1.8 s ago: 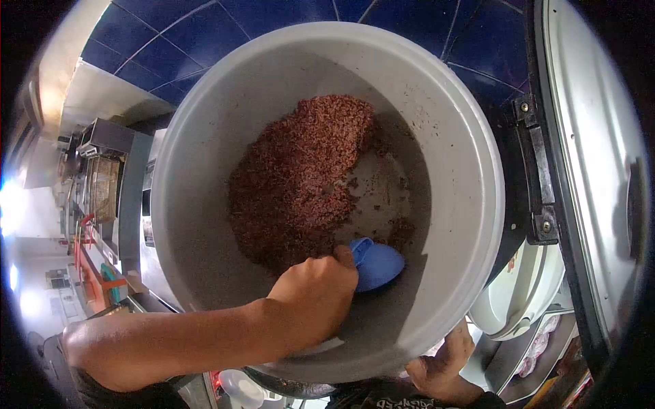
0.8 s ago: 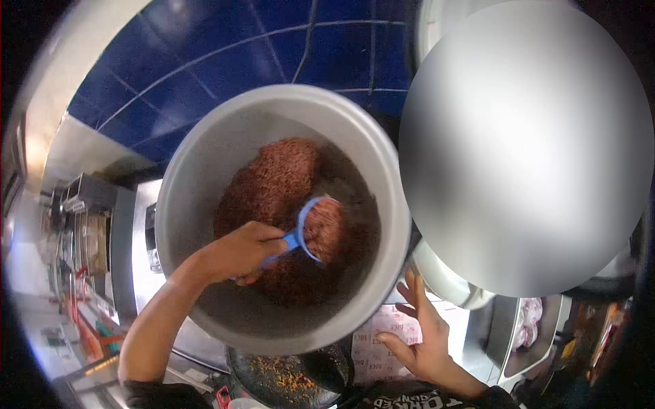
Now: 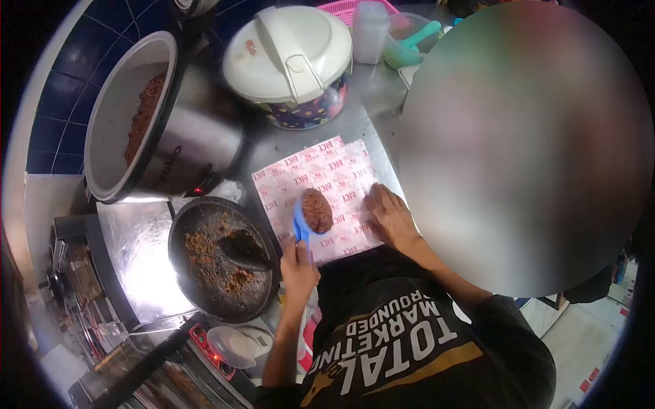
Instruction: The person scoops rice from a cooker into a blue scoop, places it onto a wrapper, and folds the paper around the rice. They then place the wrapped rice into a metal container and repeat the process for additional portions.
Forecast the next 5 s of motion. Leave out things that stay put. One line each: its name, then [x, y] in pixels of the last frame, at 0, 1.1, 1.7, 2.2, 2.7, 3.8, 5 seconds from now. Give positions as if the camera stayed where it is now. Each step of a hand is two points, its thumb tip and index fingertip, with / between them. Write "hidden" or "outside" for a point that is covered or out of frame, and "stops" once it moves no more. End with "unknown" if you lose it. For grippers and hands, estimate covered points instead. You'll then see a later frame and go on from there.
blue plastic scoop: [303, 219] [336, 214] [343, 212] [343, 216] [335, 229] [333, 214] [340, 201]
pink printed rice wrapper: [325, 199] [331, 201] [336, 198] [341, 198] [348, 184] [330, 196] [330, 194]
left hand: [307, 242]/[311, 248] [339, 241]/[324, 230] [346, 241]/[331, 228] [345, 241]/[330, 229] [343, 234]/[329, 232] [335, 234]/[324, 237] [339, 226]/[327, 225]
right hand: [371, 223]/[372, 197] [386, 219]/[389, 205] [390, 215]/[394, 206] [393, 214]/[394, 205] [318, 200]/[319, 193] [389, 227]/[396, 224] [395, 217]/[399, 216]

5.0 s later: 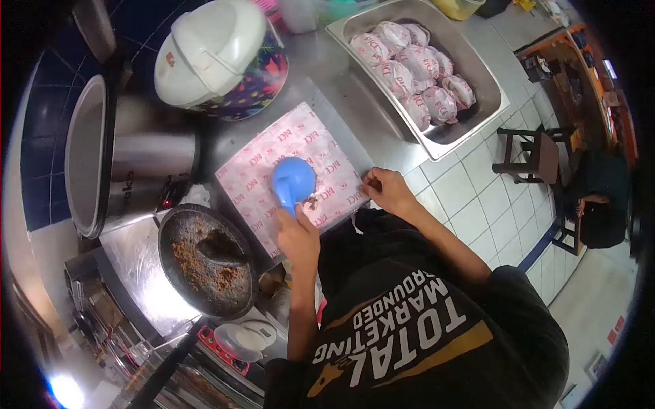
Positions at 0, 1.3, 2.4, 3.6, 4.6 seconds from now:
blue plastic scoop: [293, 181] [352, 103] stops
pink printed rice wrapper: [295, 174] [288, 175] [288, 183] [304, 201] [306, 191]
left hand: [298, 207]/[286, 208] [358, 156]/[350, 155] [315, 222]/[309, 216] [327, 225]/[318, 209] [320, 219]/[309, 203]
right hand: [363, 184]/[369, 183] [367, 190]/[366, 196] [353, 193]/[348, 187] [346, 171]/[351, 169] [342, 159]/[344, 157]

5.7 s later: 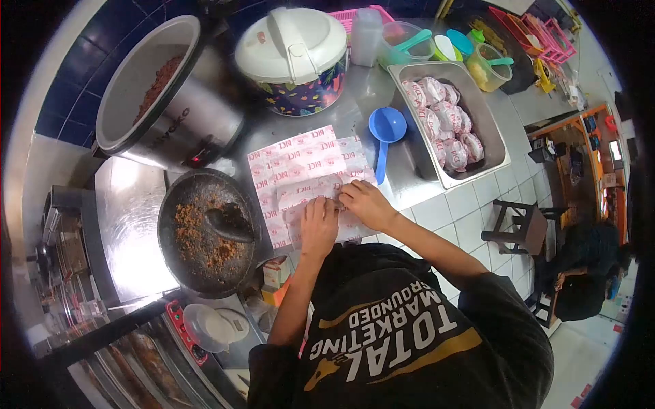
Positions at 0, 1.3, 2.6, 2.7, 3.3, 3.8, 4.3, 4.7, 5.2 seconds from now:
blue plastic scoop: [387, 131] [387, 131] [387, 131] [387, 131] [387, 131] [387, 131] [387, 131] [386, 127] [345, 139]
pink printed rice wrapper: [319, 192] [325, 192] [334, 164] [343, 173] [455, 135] [442, 153] [439, 156] [446, 135] [444, 161]
left hand: [332, 213]/[328, 201] [308, 202]/[307, 185] [324, 179]/[323, 165] [327, 178]/[324, 160] [348, 165]/[343, 148] [335, 166]/[334, 153] [354, 162]/[348, 154] [382, 159]/[372, 155] [336, 175]/[330, 169]
right hand: [351, 206]/[346, 200] [345, 182]/[341, 176] [339, 141]/[339, 153] [348, 137]/[336, 151] [448, 127]/[459, 125] [434, 142]/[445, 144] [434, 147]/[442, 136] [455, 130]/[465, 116] [441, 171]/[448, 154]

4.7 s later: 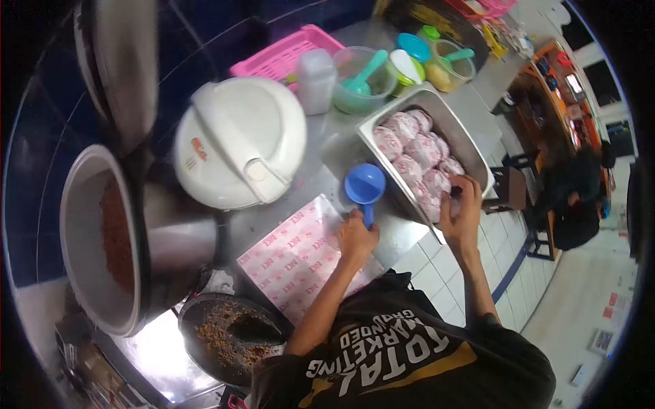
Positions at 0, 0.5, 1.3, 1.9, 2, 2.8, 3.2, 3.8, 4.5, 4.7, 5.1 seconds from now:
blue plastic scoop: [365, 188] [333, 227] [339, 232] [338, 230] [329, 232] [101, 208] [131, 243] [138, 263] [144, 259] [141, 257] [125, 247]
left hand: [371, 224]/[359, 221] [336, 264]/[329, 262] [336, 269]/[330, 267] [335, 268]/[330, 265] [331, 268]/[326, 265] [95, 234]/[85, 220] [122, 264]/[117, 253] [130, 285]/[130, 277] [141, 284]/[142, 275] [139, 286]/[141, 278] [118, 268]/[128, 273]
right hand: [447, 197]/[454, 178] [431, 219]/[432, 193] [439, 214]/[435, 202] [439, 214]/[436, 204] [437, 215]/[434, 206] [160, 279]/[143, 208] [161, 277]/[146, 203] [167, 274]/[153, 203] [173, 274]/[161, 204] [181, 273]/[163, 215] [171, 273]/[161, 205]

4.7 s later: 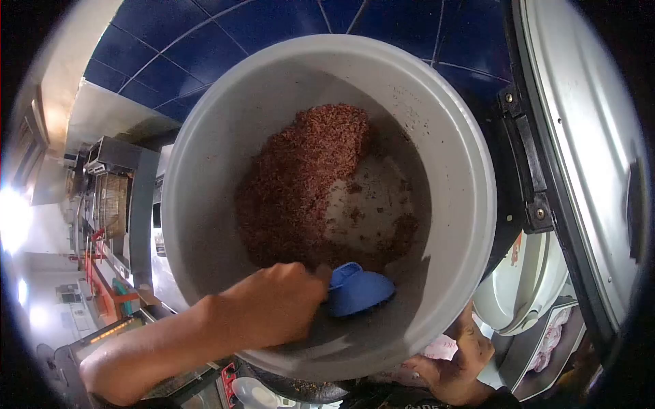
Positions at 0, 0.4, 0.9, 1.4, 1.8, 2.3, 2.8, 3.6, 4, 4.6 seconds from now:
blue plastic scoop: [357, 290] [358, 273] [272, 353] [411, 371] [431, 361] [435, 375] [436, 378] [510, 337] [512, 320] [511, 335]
pink printed rice wrapper: [425, 358] [425, 358] [425, 358] [425, 345] [437, 341] [437, 343] [432, 350] [432, 347] [424, 351] [429, 355]
portion of red rice: hidden [369, 269] [281, 286] [420, 359] hidden hidden hidden [437, 389] stops
left hand: [305, 302]/[309, 286] [305, 275]/[305, 280] [244, 381]/[244, 365] [399, 383]/[396, 374] [414, 375]/[409, 368] [418, 385]/[413, 383] [419, 389]/[412, 387] [494, 348]/[499, 348] [494, 339]/[491, 334] [398, 399]/[402, 391]
right hand: [406, 359]/[452, 291] [402, 360]/[470, 289] [448, 374]/[463, 361] [452, 365]/[477, 351] [454, 364]/[475, 355] [454, 368]/[478, 357] [464, 368]/[468, 365] [461, 389]/[459, 384] [459, 394]/[457, 387] [461, 386]/[465, 384]

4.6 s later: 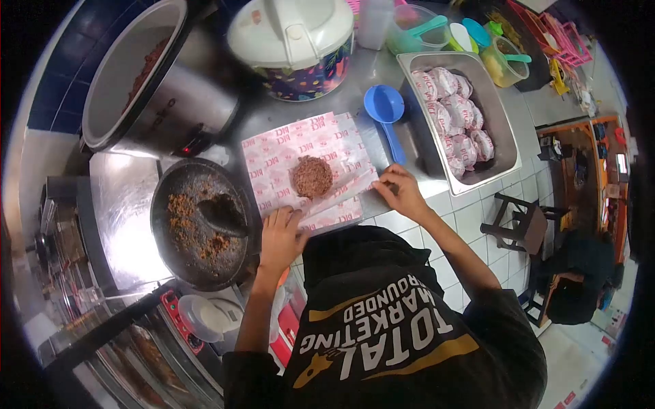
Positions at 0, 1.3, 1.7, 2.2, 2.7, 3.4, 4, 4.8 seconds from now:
pink printed rice wrapper: [315, 174] [309, 167] [303, 164] [301, 164] [297, 171] [311, 180] [316, 183] [322, 188]
left hand: [307, 231]/[300, 214] [321, 194]/[315, 175] [324, 193]/[312, 170] [325, 193]/[312, 169] [323, 193]/[313, 173] [291, 183]/[288, 174] [296, 196]/[294, 187] [302, 191]/[302, 180]
right hand: [376, 189]/[378, 185] [312, 137]/[307, 120] [314, 143]/[312, 124] [313, 140]/[311, 125] [336, 178]/[333, 173] [336, 173]/[335, 169] [341, 181]/[336, 171] [338, 174]/[334, 169]

